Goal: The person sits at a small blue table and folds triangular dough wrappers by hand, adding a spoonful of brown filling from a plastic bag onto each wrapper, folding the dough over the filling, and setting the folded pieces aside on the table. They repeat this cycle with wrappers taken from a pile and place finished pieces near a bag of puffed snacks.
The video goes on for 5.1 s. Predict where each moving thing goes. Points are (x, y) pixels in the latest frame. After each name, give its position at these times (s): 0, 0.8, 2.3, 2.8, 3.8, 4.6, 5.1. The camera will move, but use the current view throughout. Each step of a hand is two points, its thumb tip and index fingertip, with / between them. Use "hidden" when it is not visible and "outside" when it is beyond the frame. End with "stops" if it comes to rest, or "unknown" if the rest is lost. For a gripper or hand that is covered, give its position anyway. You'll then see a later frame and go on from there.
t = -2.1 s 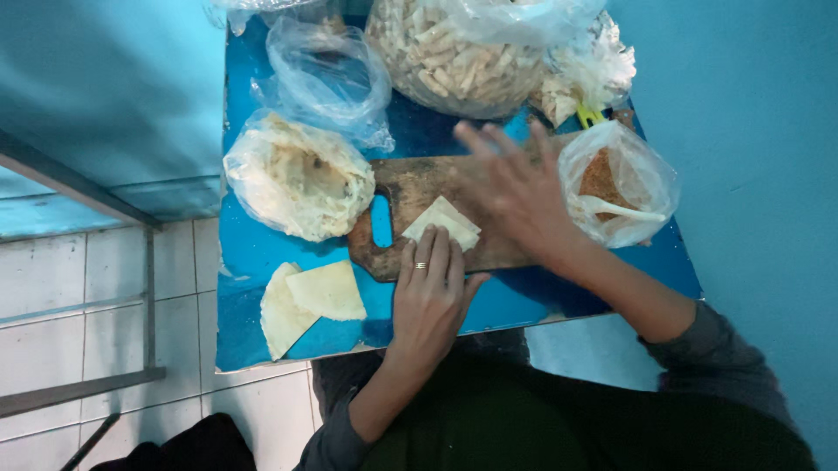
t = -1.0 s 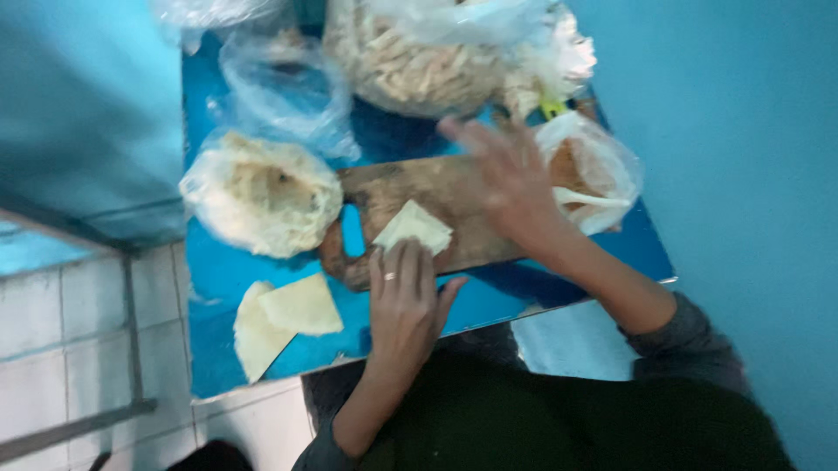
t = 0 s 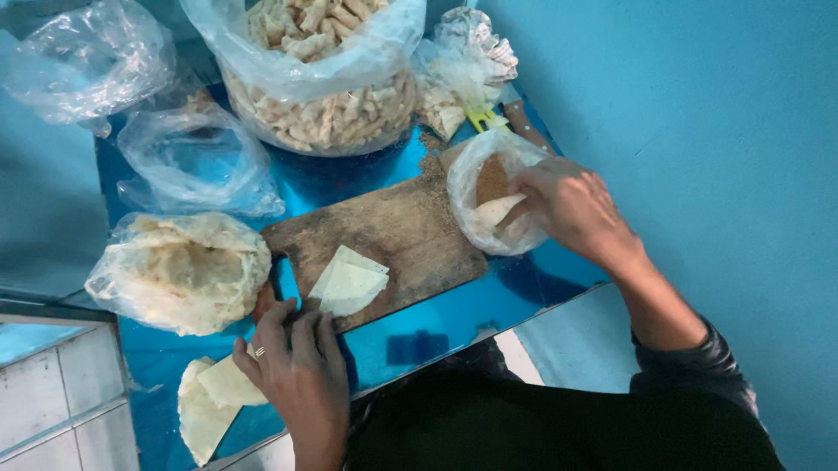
white plastic spoon: (503, 207) (512, 199) (377, 270) (373, 272) (508, 182) stops
left hand: (328, 321)/(317, 314) (330, 308)/(320, 309) (342, 300)/(328, 292) (343, 302)/(330, 291) (345, 299)/(339, 277) (358, 293)/(350, 281) (359, 295)/(352, 282)
right hand: (529, 191)/(521, 185) (539, 179)/(531, 176) (426, 261)/(399, 251) (424, 264)/(396, 254) (533, 205)/(519, 184) (404, 286)/(397, 272) (396, 285)/(400, 260)

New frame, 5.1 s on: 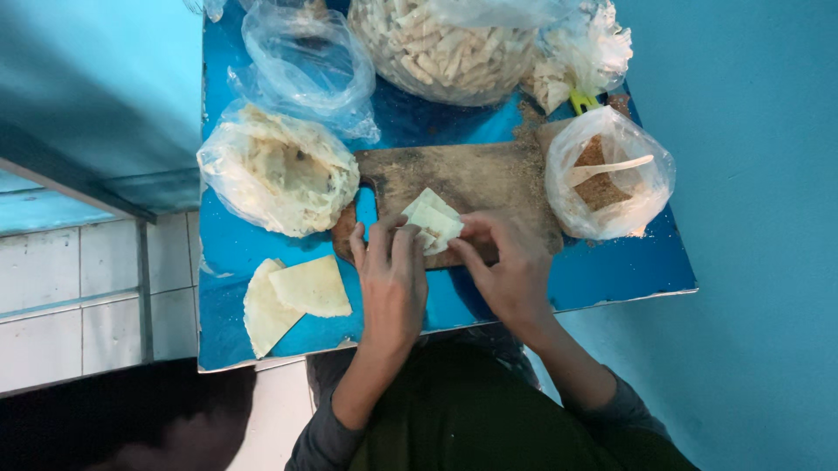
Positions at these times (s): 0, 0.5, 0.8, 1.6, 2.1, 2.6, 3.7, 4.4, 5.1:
triangular dough wrapper: (431, 218) (428, 218) (429, 216) (419, 203) (420, 205) (416, 205) (412, 207) (417, 189) (450, 236)
left hand: (418, 243)/(415, 229) (421, 243)/(418, 231) (414, 262)/(415, 236) (411, 226)/(406, 219) (410, 232)/(410, 224) (409, 234)/(411, 221) (397, 234)/(402, 197) (401, 258)/(405, 221) (421, 263)/(416, 230)
right hand: (454, 243)/(467, 219) (446, 243)/(451, 226) (452, 250)/(440, 230) (428, 228)/(429, 221) (433, 237)/(428, 225) (426, 225)/(427, 211) (421, 209)/(426, 197) (429, 193)/(434, 179) (463, 247)/(455, 229)

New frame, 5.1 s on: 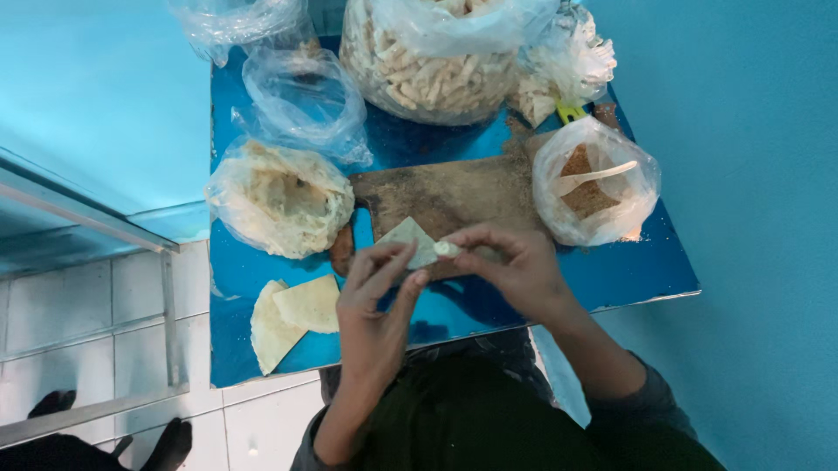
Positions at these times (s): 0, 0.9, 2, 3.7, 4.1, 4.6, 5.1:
white plastic spoon: (594, 175) (594, 175) (594, 175) (594, 175) (567, 189) (570, 180) (575, 184)
triangular dough wrapper: (446, 249) (450, 316) (445, 311) hidden hidden hidden hidden
thin triangular dough wrapper: (409, 242) (409, 242) (409, 242) (409, 242) (445, 232) (450, 252) (418, 263)
left hand: (418, 276)/(412, 245) (445, 329)/(447, 307) (441, 329)/(445, 306) (382, 251)/(375, 249) (418, 233)/(407, 227) (404, 256)/(400, 240) (383, 272)/(375, 244)
right hand: (460, 259)/(451, 242) (473, 298)/(466, 242) (469, 314)/(476, 270) unknown

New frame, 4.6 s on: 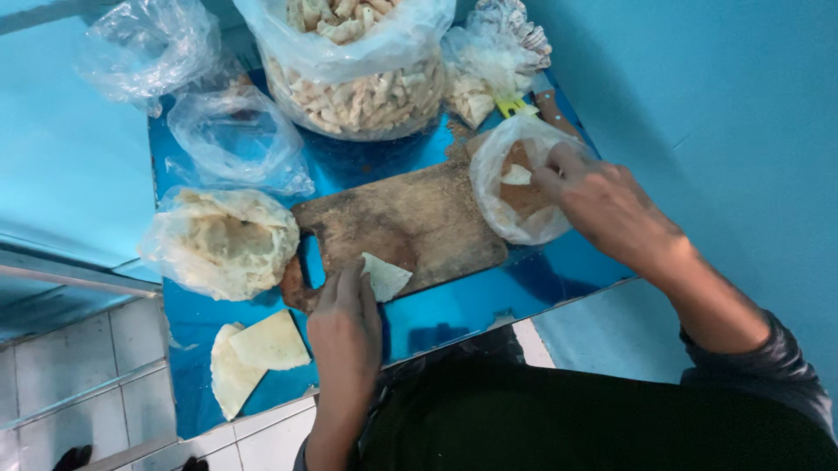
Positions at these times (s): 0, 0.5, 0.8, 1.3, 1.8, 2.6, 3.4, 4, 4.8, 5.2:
white plastic spoon: (520, 175) (525, 179) (548, 185) (538, 184) (435, 250) (408, 262) (411, 255) (537, 198) (518, 185) (533, 185)
thin triangular dough wrapper: (384, 276) (365, 288) (364, 288) (400, 261) (393, 267) stops
left hand: (365, 277)/(360, 261) (348, 295)/(337, 268) (355, 282)/(341, 259) (381, 271)/(378, 248) (378, 284)/(365, 251) (380, 276)/(369, 255) (381, 279)/(374, 259) (382, 284)/(376, 255) (373, 284)/(368, 263) (373, 284)/(367, 267)
right hand: (569, 188)/(542, 168) (562, 191)/(554, 181) (586, 201)/(581, 191) (575, 194)/(574, 186) (484, 261)/(474, 253) (464, 278)/(449, 269) (468, 278)/(456, 269) (578, 190)/(562, 180) (556, 197)/(539, 180) (577, 204)/(561, 191)

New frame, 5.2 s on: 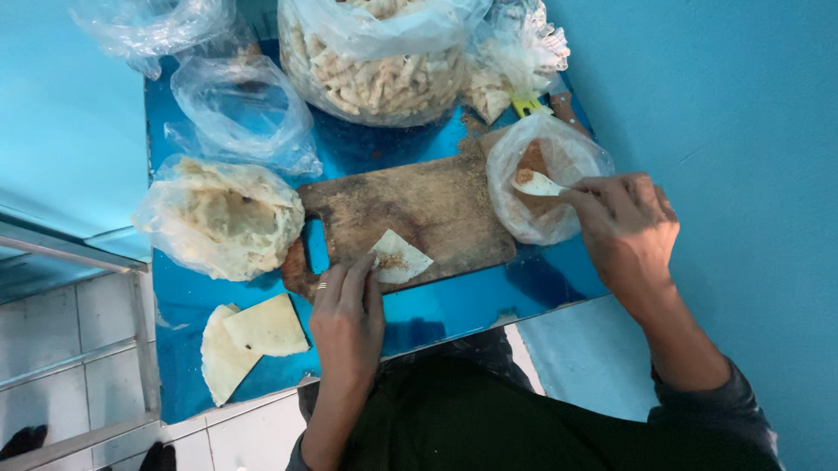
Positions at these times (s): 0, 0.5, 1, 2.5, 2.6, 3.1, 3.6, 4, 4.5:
white plastic spoon: (543, 186) (566, 190) (568, 201) (419, 255) (432, 248) (547, 206) (565, 209) stops
left hand: (374, 274)/(369, 256) (374, 273)/(372, 256) (375, 274)/(371, 255) (379, 280)/(377, 252) (375, 285)/(377, 252) (382, 284)/(384, 245) (390, 270)/(384, 244) (392, 279)/(393, 259) (385, 286)/(383, 260)
right hand: (583, 209)/(570, 195) (606, 215)/(595, 200) (610, 218)/(601, 210) (462, 281)/(456, 258) (476, 269)/(467, 249) (565, 217)/(548, 199) (457, 269)/(461, 257) (429, 265)/(434, 253) (420, 281)/(408, 259)

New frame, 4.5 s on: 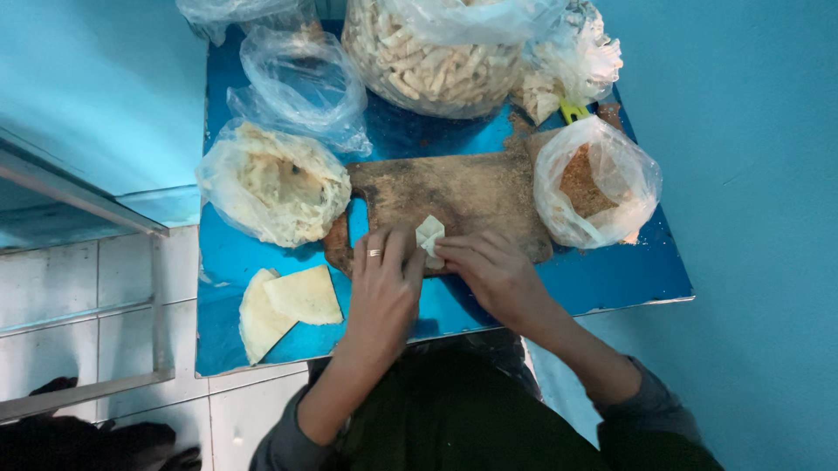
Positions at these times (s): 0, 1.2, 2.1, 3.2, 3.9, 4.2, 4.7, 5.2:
thin triangular dough wrapper: (431, 238) (425, 225) (422, 218) (422, 207) (428, 286) hidden hidden hidden
pale yellow dough wrapper: (305, 294) (305, 294) (305, 294) (305, 294) (305, 294) (305, 294) (305, 288) (502, 124)
left hand: (413, 272)/(415, 246) (412, 230)/(411, 216) (411, 230)/(409, 219) (312, 274)/(275, 237) (410, 307)/(393, 264) (222, 325)/(173, 302) (273, 323)/(251, 313) (262, 311)/(233, 300)
right hand: (449, 272)/(440, 248) (432, 233)/(436, 227) (430, 232)/(433, 225) (431, 210)/(437, 196) (438, 291)/(432, 273) outside (322, 326)/(293, 295) (496, 170)/(495, 136)

